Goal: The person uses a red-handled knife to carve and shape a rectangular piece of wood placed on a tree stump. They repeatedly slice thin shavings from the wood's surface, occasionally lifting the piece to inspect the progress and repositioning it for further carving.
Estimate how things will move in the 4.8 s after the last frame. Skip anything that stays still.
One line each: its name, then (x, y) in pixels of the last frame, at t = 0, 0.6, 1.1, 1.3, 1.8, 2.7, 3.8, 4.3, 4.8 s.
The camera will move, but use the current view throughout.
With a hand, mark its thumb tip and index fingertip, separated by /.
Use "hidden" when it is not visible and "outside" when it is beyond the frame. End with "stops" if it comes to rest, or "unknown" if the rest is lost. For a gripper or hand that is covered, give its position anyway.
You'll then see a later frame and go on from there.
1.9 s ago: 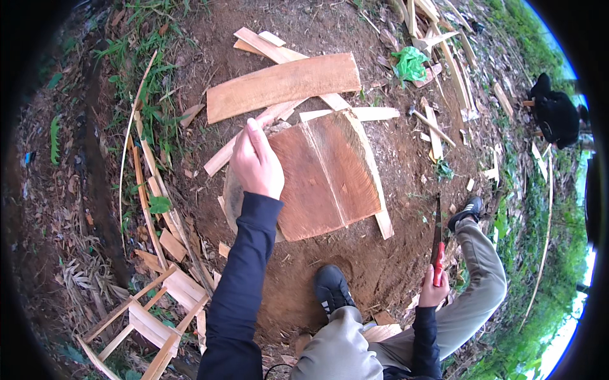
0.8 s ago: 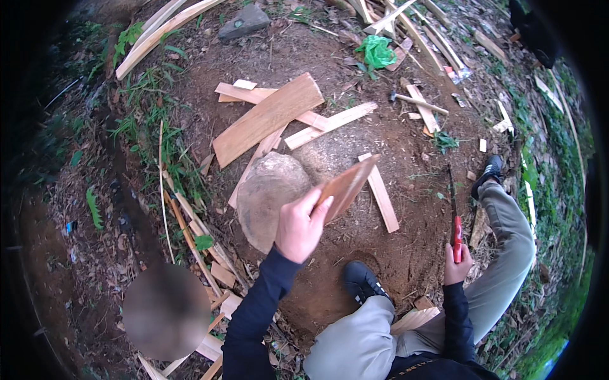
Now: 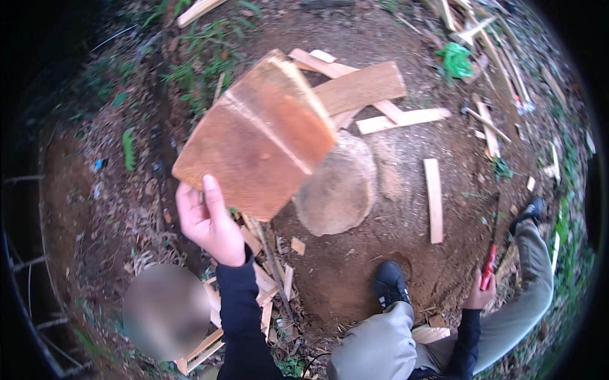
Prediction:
square reddish-brown wood slab: (257, 136) (329, 185) (338, 198) (332, 200) (348, 183) (360, 172) (363, 175) (373, 180) (377, 180)
red-handled saw knife: (493, 247) (494, 247) (494, 249) (493, 249) (495, 250) (427, 233) (393, 247) (397, 253) (382, 249)
left hand: (213, 179)/(203, 166) (294, 218)/(293, 214) (316, 237)/(323, 238) (310, 241)/(309, 234) (301, 179)/(299, 176) (350, 173)/(321, 151) (345, 164)/(324, 145) (363, 163)/(344, 138) (364, 164)/(344, 138)
right hand: (481, 270)/(481, 277) (481, 271)/(482, 277) (481, 273)/(481, 280) (481, 273)/(480, 281) (484, 271)/(483, 278) (438, 296)/(442, 294) (401, 301)/(410, 304) (404, 307)/(412, 320) (374, 309)/(397, 325)

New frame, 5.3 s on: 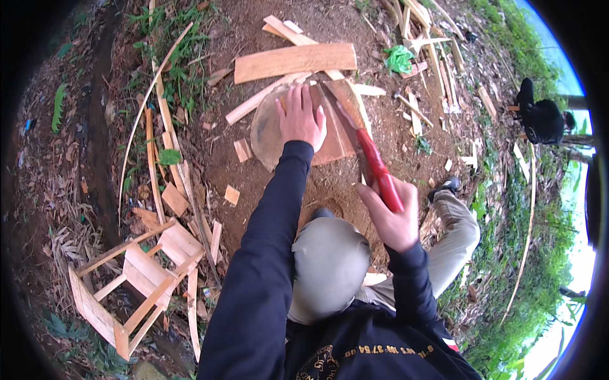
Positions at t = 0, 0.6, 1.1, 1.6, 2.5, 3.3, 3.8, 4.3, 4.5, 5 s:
red-handled saw knife: (362, 136) (380, 172) (355, 131) (349, 126) (356, 139) (348, 116) (338, 81) (343, 121) (337, 95) (335, 98)
right hand: (362, 189)/(375, 204) (383, 229)/(398, 243) (362, 182)/(373, 193) (352, 186)/(365, 197) (354, 181)/(366, 190) (350, 159)/(358, 164) (341, 116)/(350, 125) (345, 153)/(354, 165) (344, 137)/(355, 147) (347, 142)/(358, 152)

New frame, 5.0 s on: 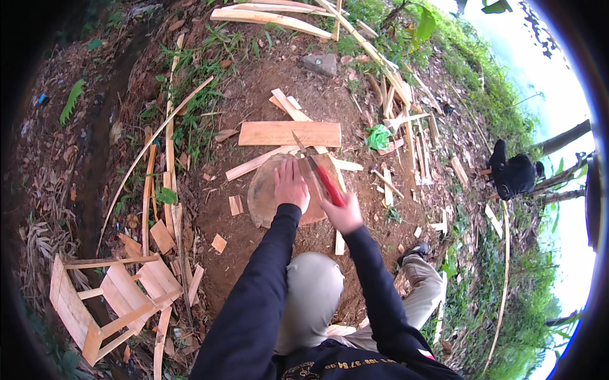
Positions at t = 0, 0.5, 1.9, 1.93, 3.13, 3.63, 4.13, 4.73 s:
red-handled saw knife: (320, 171) (336, 210) (320, 170) (321, 179) (331, 194) (340, 210) (328, 175) (333, 206)
right hand: (326, 207)/(333, 215) (336, 243)/(345, 251) (328, 207)/(335, 214) (330, 217)/(337, 224) (338, 230)/(349, 238) (342, 246)/(353, 254) (325, 213)/(336, 220) (337, 243)/(349, 252)

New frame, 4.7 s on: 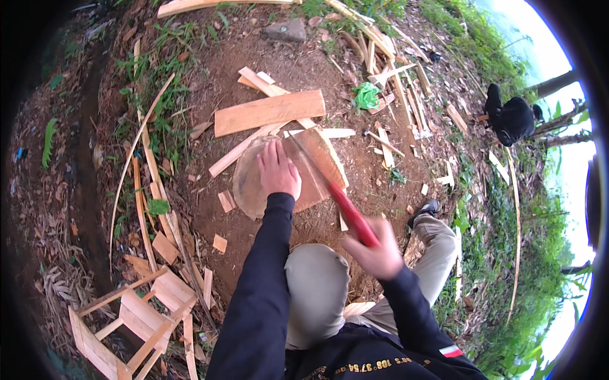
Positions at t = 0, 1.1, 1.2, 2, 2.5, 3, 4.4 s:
square reddish-brown wood slab: (306, 171) (308, 166) (307, 167) (315, 170) (325, 181) (304, 171) (305, 172)
red-handled saw knife: (333, 189) (320, 161) (319, 164) (331, 158) (344, 155) (307, 145) (312, 152)
left hand: (293, 160)/(281, 140) (290, 154)/(287, 142) (289, 153)/(283, 147) (294, 148)/(286, 152) (318, 156)/(309, 160) (292, 148)/(286, 152) (289, 148)/(283, 150)
right hand: (344, 232)/(358, 240) (319, 198)/(335, 204) (315, 205)/(331, 210) (338, 199)/(350, 207) (344, 186)/(351, 195) (312, 184)/(324, 191) (321, 198)/(336, 205)

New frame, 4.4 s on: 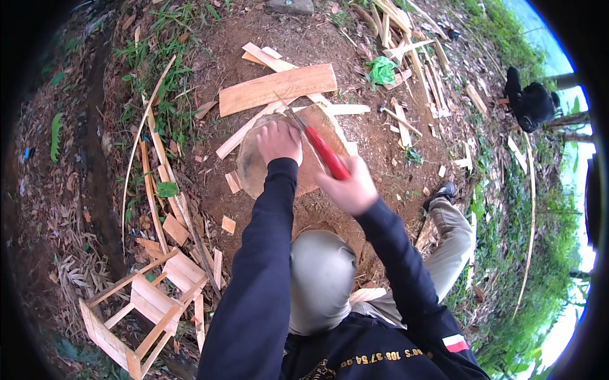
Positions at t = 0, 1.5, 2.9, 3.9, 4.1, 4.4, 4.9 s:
red-handled saw knife: (310, 133) (310, 143) (309, 154) (312, 154) (315, 154) (315, 154) (319, 149)
right hand: (322, 185)/(338, 193) (315, 189)/(327, 190) (316, 205)/(329, 207) (315, 196)/(325, 193) (316, 197)/(327, 193) (316, 203)/(327, 195) (325, 187)/(333, 190)

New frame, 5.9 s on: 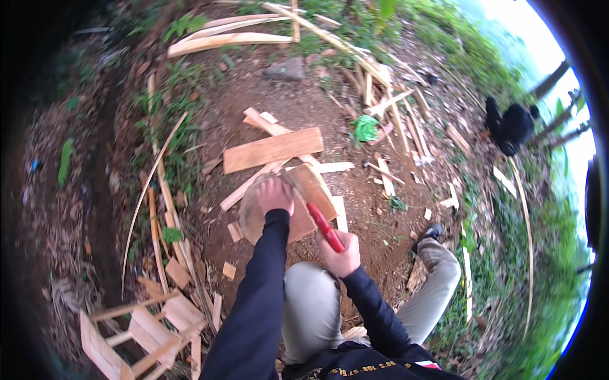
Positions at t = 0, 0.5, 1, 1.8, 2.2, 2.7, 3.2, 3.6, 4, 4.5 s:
square reddish-brown wood slab: (299, 203) (296, 206) (302, 204) (312, 210) (308, 210) (313, 208) (309, 205) stops
red-handled saw knife: (312, 208) (302, 207) (313, 221) (314, 192) (309, 196) (319, 206) (318, 209) (330, 212) (332, 213) (330, 206)
left hand: (284, 184)/(279, 184) (284, 185)/(278, 188) (286, 185)/(282, 188) (303, 189)/(296, 190) (296, 189)/(291, 192) (297, 185)/(292, 189) (295, 187)/(289, 191) (288, 181)/(282, 182) stops
right hand: (318, 237)/(325, 248) (315, 239)/(324, 248) (312, 258)/(331, 266) (315, 229)/(326, 234) (315, 236)/(325, 240) (322, 246)/(333, 250) (330, 256)/(343, 259) (345, 255)/(356, 258) (346, 260)/(356, 262) (341, 249)/(349, 253)

